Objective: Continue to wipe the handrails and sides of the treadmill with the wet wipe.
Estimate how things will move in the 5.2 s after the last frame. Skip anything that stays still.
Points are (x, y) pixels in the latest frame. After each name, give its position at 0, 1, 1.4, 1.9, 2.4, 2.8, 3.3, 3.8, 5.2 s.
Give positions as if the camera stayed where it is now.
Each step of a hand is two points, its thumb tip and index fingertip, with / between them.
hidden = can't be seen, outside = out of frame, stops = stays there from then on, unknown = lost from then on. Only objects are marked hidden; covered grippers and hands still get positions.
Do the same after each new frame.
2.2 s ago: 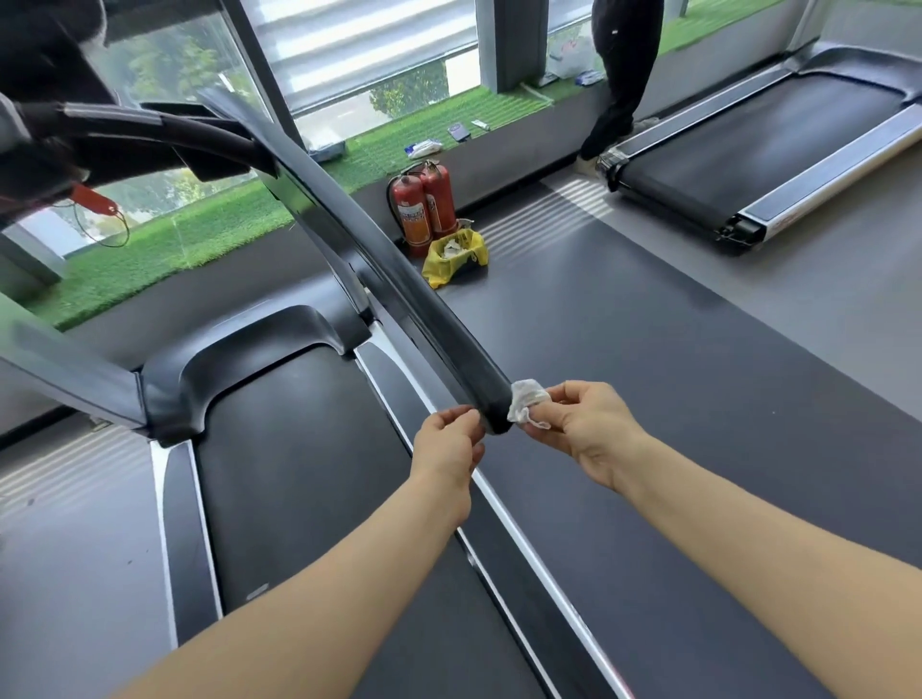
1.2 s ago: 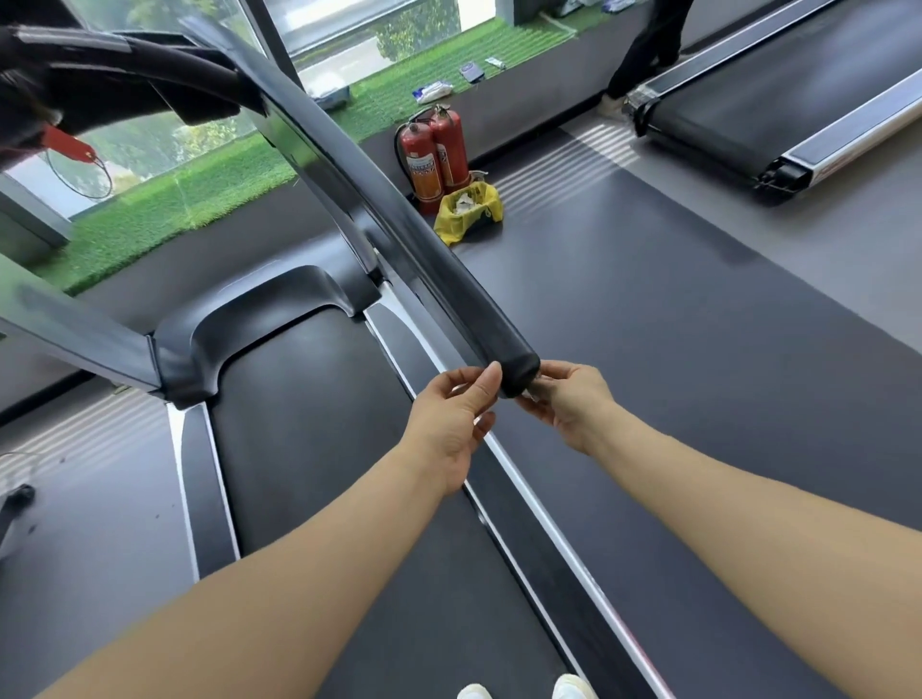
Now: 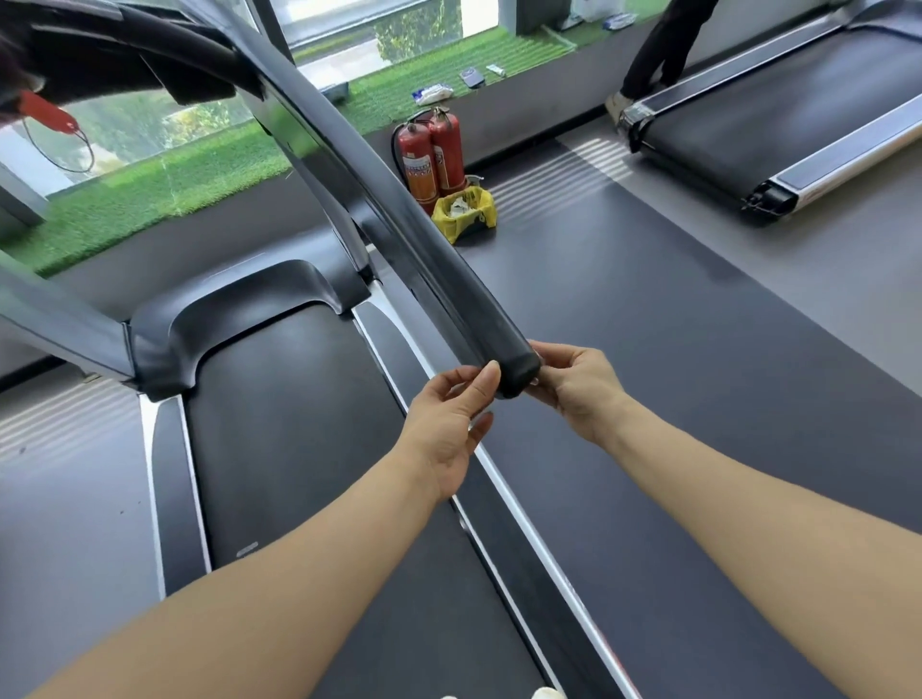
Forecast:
white wet wipe: hidden (490, 319) (523, 374) (515, 406) (483, 375) (484, 417) (477, 418) (471, 420) (334, 307)
left hand: (497, 368)/(481, 376) (480, 372)/(474, 378) (495, 383)/(490, 386) (492, 395)/(487, 400) (461, 402)/(456, 407) (457, 413)/(452, 416) (435, 431)/(433, 433) (468, 397)/(463, 408) (297, 291)/(279, 290)
right hand: (521, 363)/(512, 351) (503, 309)/(484, 303) (534, 382)/(517, 378) (510, 397)/(516, 387) (506, 381)/(485, 362) (509, 409)/(500, 425) (498, 404)/(499, 439) (513, 440)/(511, 443) (361, 264)/(348, 293)

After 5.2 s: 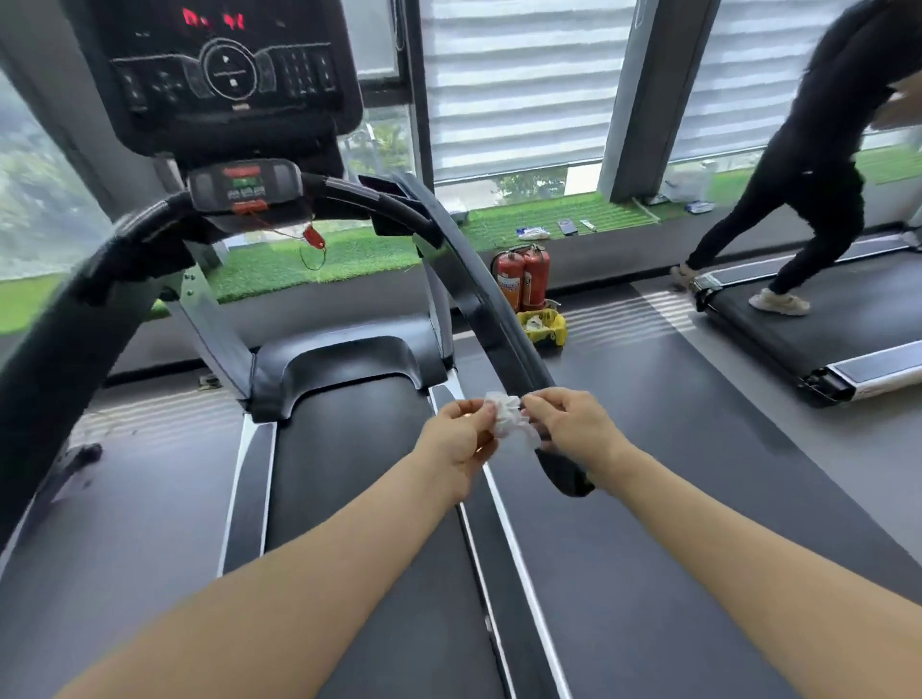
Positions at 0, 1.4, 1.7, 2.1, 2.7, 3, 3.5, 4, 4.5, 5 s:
white wet wipe: (510, 419) (72, 286) (83, 304) (46, 301) (40, 318) (57, 322) (103, 325) (104, 319) (88, 332) (95, 350)
left hand: (494, 407)/(491, 407) (49, 287)/(70, 289) (66, 306)/(71, 300) (19, 311)/(25, 304) (27, 314)/(55, 320) (42, 316)/(57, 318) (30, 319)/(29, 306) (42, 306)/(46, 297) stops
right hand: (528, 402)/(516, 413) (68, 267)/(64, 277) (67, 274)/(72, 280) (52, 285)/(41, 293) (46, 303)/(34, 317) (39, 311)/(43, 330) (104, 322)/(103, 325) (94, 334)/(85, 338) (81, 345)/(88, 326) (95, 365)/(89, 348)

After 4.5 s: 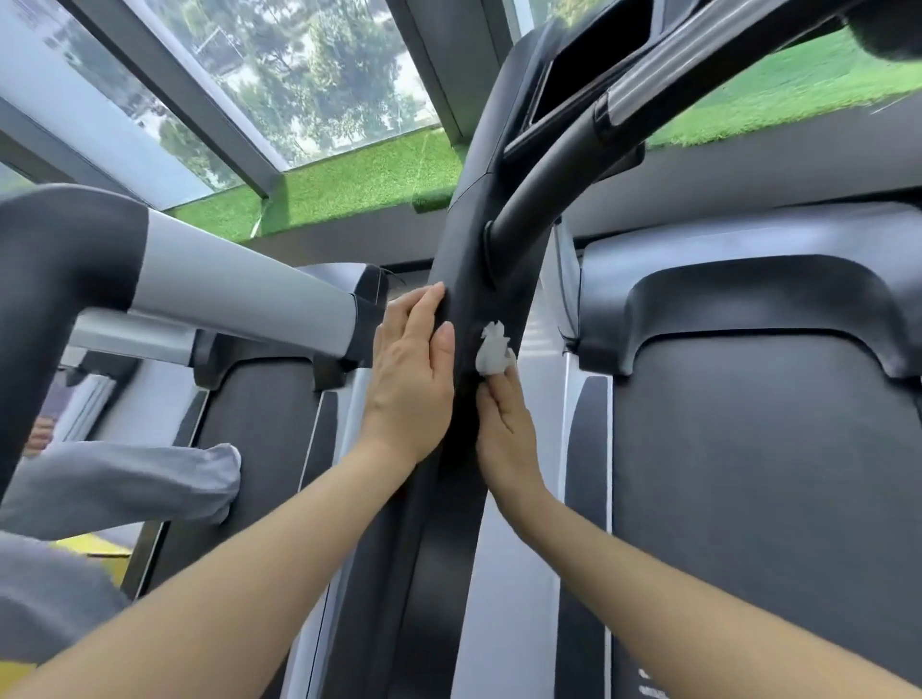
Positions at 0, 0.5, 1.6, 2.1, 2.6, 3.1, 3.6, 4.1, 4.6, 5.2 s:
white wet wipe: (494, 350) (497, 376) (528, 265) (490, 304) (448, 461) (470, 444) (480, 454) (487, 433) (488, 340) (418, 577)
left hand: (444, 323)/(439, 282) (444, 322)/(439, 282) (445, 323)/(442, 282) (437, 320)/(437, 285) (388, 490)/(398, 433) (391, 507)/(396, 446) (392, 516)/(399, 449) (391, 516)/(398, 450) (391, 506)/(398, 447) (371, 559)/(388, 499)
right hand: (487, 383)/(491, 336) (499, 410)/(487, 370) (510, 273)/(512, 251) (469, 328)/(472, 291) (414, 512)/(436, 434) (452, 474)/(464, 410) (472, 493)/(483, 429) (477, 466)/(483, 409) (466, 370)/(483, 324) (381, 641)/(404, 539)

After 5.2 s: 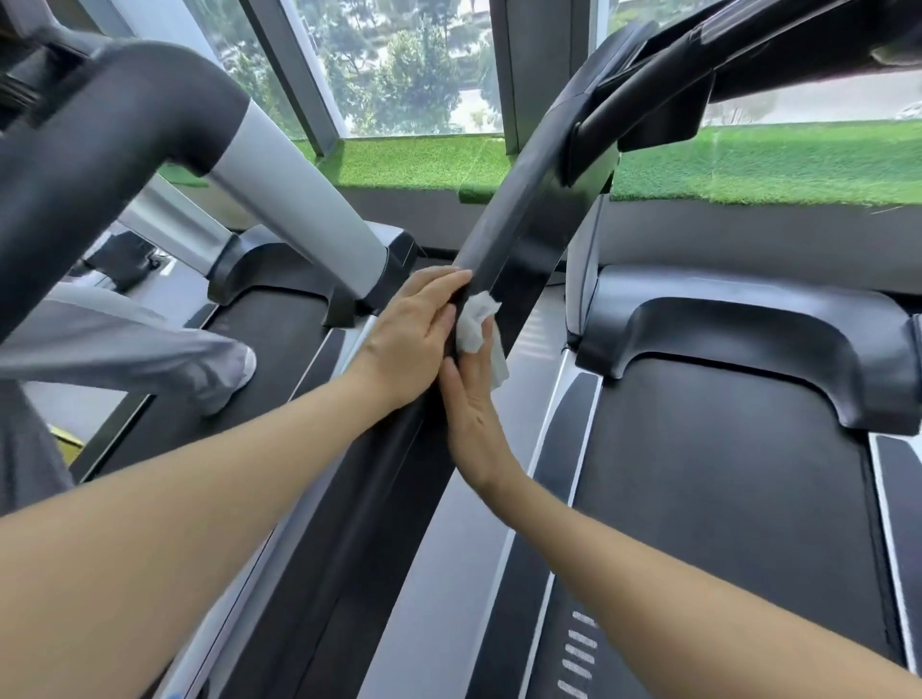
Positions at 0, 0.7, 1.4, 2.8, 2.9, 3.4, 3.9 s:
white wet wipe: (478, 326) (485, 338) (567, 227) (412, 531) (430, 486) (508, 289) (410, 478)
left hand: (446, 302)/(467, 270) (453, 287)/(469, 254) (461, 287)/(472, 256) (376, 427)/(396, 374) (381, 418)/(401, 369) (389, 417)/(407, 370) (327, 476)/(353, 429)
right hand: (443, 355)/(470, 306) (461, 363)/(486, 322) (551, 228)/(551, 229) (386, 573)/(413, 506) (404, 516)/(430, 463) (488, 299)/(507, 280) (372, 523)/(405, 449)

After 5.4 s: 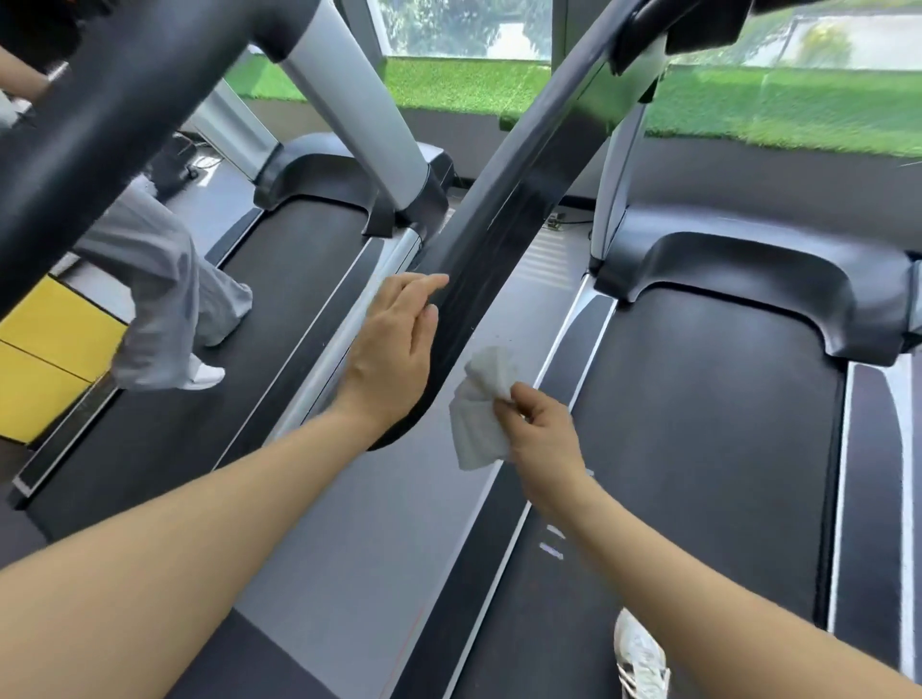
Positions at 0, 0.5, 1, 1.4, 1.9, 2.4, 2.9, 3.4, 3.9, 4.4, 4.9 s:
white wet wipe: (483, 408) (590, 329) (606, 236) (601, 165) (562, 187) (497, 284) (441, 382) (548, 274) (581, 139) (510, 243) (451, 349)
left hand: (426, 304)/(444, 275) (549, 268)/(576, 293) (587, 205)/(597, 186) (541, 135)/(554, 100) (547, 128)/(553, 99) (479, 198)/(492, 168) (438, 263)/(450, 229) (501, 169)/(513, 151) (513, 145)/(528, 122) (496, 174)/(508, 149) (433, 258)/(448, 228)
right hand: (494, 403)/(485, 425) (608, 319)/(585, 299) (603, 236)/(605, 231) (610, 170)/(599, 160) (561, 200)/(566, 169) (494, 304)/(498, 263) (440, 408)/(440, 359) (557, 279)/(544, 254) (583, 152)/(584, 125) (508, 269)/(514, 222) (450, 379)/(455, 325)

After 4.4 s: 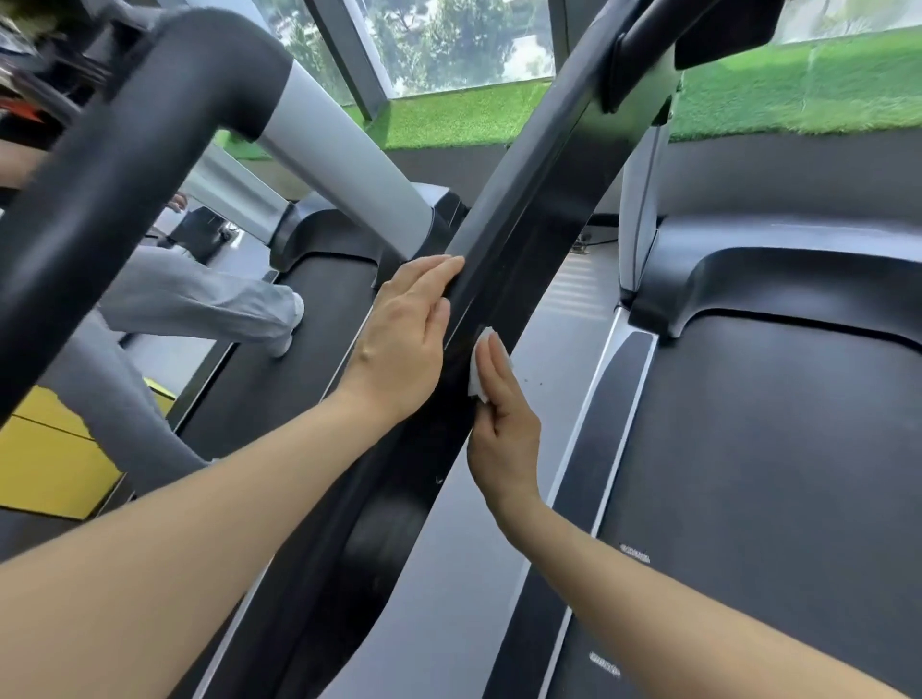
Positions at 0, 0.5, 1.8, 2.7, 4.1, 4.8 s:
white wet wipe: (480, 365) (405, 528) (560, 220) (431, 395) (396, 551) (347, 603)
left hand: (439, 295)/(455, 255) (350, 437)/(372, 386) (422, 301)/(444, 265) (272, 535)/(306, 484) outside/(224, 642) outside/(230, 641)
right hand: (481, 397)/(481, 338) (410, 566)/(405, 501) (570, 222)/(559, 186) (438, 428)/(423, 371) (396, 565)/(390, 526) (358, 615)/(342, 556)

